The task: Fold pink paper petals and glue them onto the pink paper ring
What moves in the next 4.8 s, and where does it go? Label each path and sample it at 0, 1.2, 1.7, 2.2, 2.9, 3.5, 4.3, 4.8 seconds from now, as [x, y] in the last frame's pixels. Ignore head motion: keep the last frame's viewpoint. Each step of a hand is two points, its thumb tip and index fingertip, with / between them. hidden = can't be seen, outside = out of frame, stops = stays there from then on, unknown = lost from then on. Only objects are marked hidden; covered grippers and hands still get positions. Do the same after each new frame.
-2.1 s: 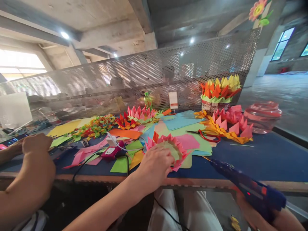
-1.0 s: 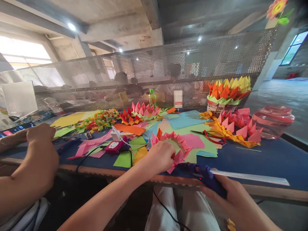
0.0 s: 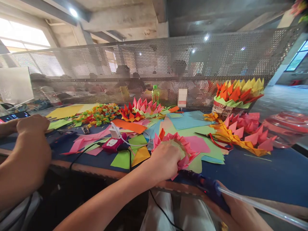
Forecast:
dark blue hot glue gun: [209, 188] hidden hidden [293, 173] stops
left hand: [172, 164]/[175, 169] [174, 165]/[177, 169] [173, 165]/[174, 170] [175, 164]/[176, 169] [173, 166]/[176, 169] [175, 167]/[177, 172] [189, 166]/[188, 157] [184, 159]/[181, 145]

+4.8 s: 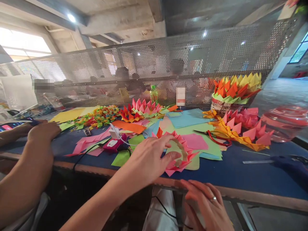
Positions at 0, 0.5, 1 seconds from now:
right hand: [190, 201]/[187, 194] [201, 168]/[202, 152] [196, 174]/[188, 160]

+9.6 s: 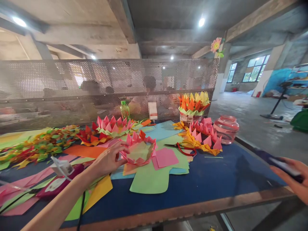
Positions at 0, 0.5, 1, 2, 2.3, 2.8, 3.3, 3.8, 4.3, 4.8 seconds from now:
pink paper sheet: [166, 157] [166, 157] [166, 157] [166, 157] [166, 157] [166, 157] [163, 157] [158, 158] [157, 158] [163, 163]
left hand: [128, 159]/[128, 154] [112, 158]/[121, 145] [119, 158]/[116, 151] [124, 141]/[124, 143] [123, 142]/[123, 144] [149, 172]/[152, 172] [157, 170]/[162, 158] [146, 166]/[153, 155] [149, 165]/[152, 155] [154, 173]/[158, 160]

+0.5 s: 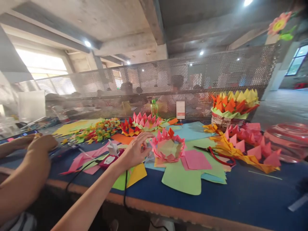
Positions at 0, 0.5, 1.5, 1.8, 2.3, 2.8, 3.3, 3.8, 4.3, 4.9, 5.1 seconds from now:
pink paper petal ring: [168, 148] [168, 148] [170, 143] stops
pink paper sheet: [197, 160] [197, 160] [197, 160] [197, 160] [197, 160] [194, 158] [188, 158] [188, 157] [194, 164] [204, 145] [204, 142]
left hand: [149, 148]/[157, 138] [154, 150]/[150, 143] [159, 135]/[158, 137] [157, 136]/[156, 138] [183, 169]/[186, 170] [189, 169]/[195, 159] [178, 163]/[185, 153] [181, 162]/[185, 153] [187, 171]/[190, 160] [184, 164]/[188, 158] [188, 176]/[190, 156]

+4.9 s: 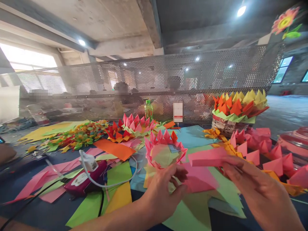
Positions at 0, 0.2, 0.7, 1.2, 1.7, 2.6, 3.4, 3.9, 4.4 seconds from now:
pink paper sheet: [209, 157] [210, 154] [212, 152] [212, 152] [207, 155] [195, 178] [194, 181] stops
stack of pink paper squares: [198, 178] [198, 178] [200, 173] [207, 186] stops
left hand: [185, 188]/[189, 177] [189, 204]/[191, 172] [184, 177]/[192, 176] [186, 198]/[199, 200] [202, 201]/[201, 180] [198, 185]/[192, 171] [198, 182]/[194, 180] [196, 184]/[193, 181] [198, 187]/[192, 180]
right hand: [225, 171]/[220, 164] [229, 167]/[223, 161] [231, 164]/[223, 157] [230, 164]/[223, 158] [223, 168]/[217, 162] [206, 181]/[206, 185] [205, 180]/[213, 185] [204, 177]/[201, 174] [204, 182]/[208, 192]

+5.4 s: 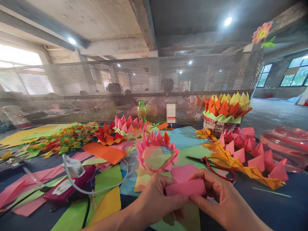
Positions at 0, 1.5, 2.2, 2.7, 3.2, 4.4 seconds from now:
pink paper sheet: [186, 189] [187, 188] [190, 184] [189, 182] [188, 186] [185, 206]
left hand: [190, 198]/[186, 209] [188, 197]/[183, 206] [181, 189]/[171, 198] [180, 187]/[171, 198] [181, 180]/[185, 187] [188, 215]/[193, 197]
right hand: [191, 194]/[189, 187] [190, 193]/[192, 203] [193, 189]/[194, 191] [195, 180]/[202, 192] [195, 183]/[197, 191] [196, 193]/[195, 199]

